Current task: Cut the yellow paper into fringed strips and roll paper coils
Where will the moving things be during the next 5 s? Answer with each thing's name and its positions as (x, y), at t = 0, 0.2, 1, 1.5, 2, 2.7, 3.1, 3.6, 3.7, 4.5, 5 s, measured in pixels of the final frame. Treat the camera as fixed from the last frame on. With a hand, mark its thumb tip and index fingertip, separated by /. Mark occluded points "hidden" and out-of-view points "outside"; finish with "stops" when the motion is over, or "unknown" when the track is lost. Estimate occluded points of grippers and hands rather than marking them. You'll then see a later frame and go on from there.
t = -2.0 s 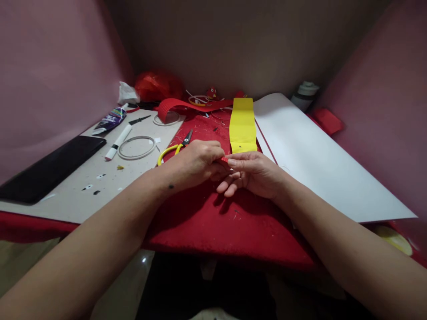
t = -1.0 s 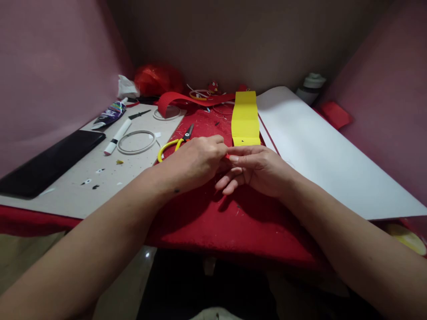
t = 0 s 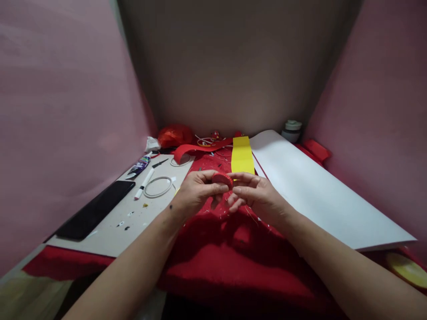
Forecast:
red paper coil: (222, 180) (224, 180) (228, 183) (227, 186) (228, 187) (231, 184) (231, 187) (231, 185) stops
left hand: (231, 188)/(229, 187) (231, 187)/(228, 184) (232, 185)/(231, 180) (234, 190)/(232, 187) (234, 189)/(232, 187) (232, 185)/(234, 177) (232, 181)/(233, 179) (226, 172)/(227, 174) (226, 172)/(228, 175) (232, 182)/(231, 183) (232, 183)/(231, 186)
right hand: (234, 192)/(228, 178) (232, 188)/(233, 182) (233, 188)/(235, 186) (236, 186)/(238, 186) (236, 182)/(237, 185) (234, 184)/(236, 184) (235, 185)/(236, 183) (237, 183)/(240, 181) (236, 183)/(239, 181) stops

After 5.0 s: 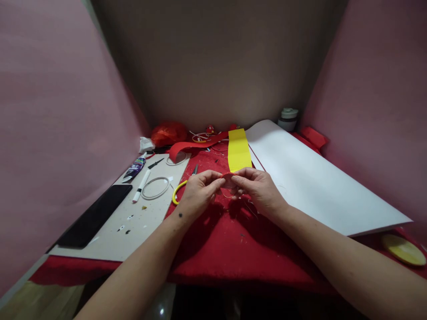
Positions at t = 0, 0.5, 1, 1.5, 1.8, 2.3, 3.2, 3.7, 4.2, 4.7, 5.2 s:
red paper coil: (228, 180) (229, 179) (228, 183) (228, 186) (227, 189) (227, 192) hidden hidden (231, 218) (236, 212) hidden
yellow paper coil: (404, 249) (404, 249) (404, 249) (404, 249) (404, 249) (404, 249) (404, 249) (404, 249) (404, 249) (396, 243) outside
left hand: (228, 180)/(227, 182) (229, 179)/(229, 179) (227, 182)/(230, 177) (227, 182)/(229, 179) (227, 178)/(225, 186) (223, 174)/(218, 185) (195, 157)/(203, 165) (191, 157)/(201, 162) (234, 194)/(231, 190) (240, 220)/(239, 210) outside/(425, 274)
right hand: (232, 177)/(232, 179) (229, 179)/(231, 181) (227, 183)/(229, 185) (229, 184)/(232, 185) (228, 185)/(232, 187) (228, 194)/(233, 197) (201, 242)/(202, 196) (201, 245)/(199, 199) (373, 249)/(359, 221) (395, 249)/(397, 227) outside

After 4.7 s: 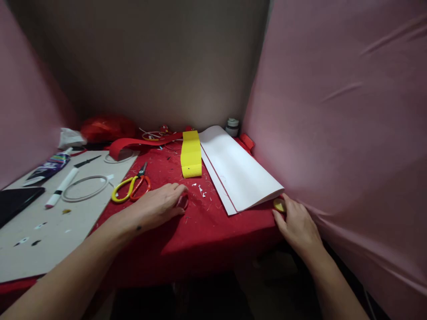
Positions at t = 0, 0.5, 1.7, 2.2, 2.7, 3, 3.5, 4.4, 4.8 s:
red paper coil: (182, 202) hidden (283, 208) stops
yellow paper coil: (280, 205) (319, 222) (192, 176) (179, 156) (180, 159) (183, 159) (183, 165) stops
left hand: (185, 208)/(185, 201) (279, 219)/(281, 214) (193, 173)/(192, 177) (176, 157)/(178, 153) (184, 162)/(186, 160) (184, 161)/(184, 160) (182, 160)/(184, 164) (177, 165)/(179, 159) (182, 163)/(181, 163)
right hand: (277, 208)/(280, 196) (317, 226)/(338, 204) (194, 190)/(196, 161) (183, 157)/(177, 153) (188, 163)/(182, 157) (186, 161)/(185, 157) (187, 166)/(188, 165) (184, 163)/(187, 158) (182, 165)/(184, 166)

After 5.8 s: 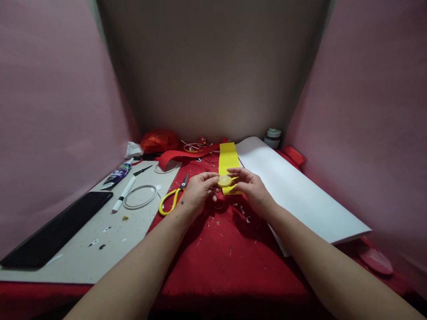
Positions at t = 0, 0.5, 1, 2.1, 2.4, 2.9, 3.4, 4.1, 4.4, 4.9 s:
right hand: (235, 187)/(228, 174) (232, 179)/(231, 178) (227, 182)/(229, 183) stops

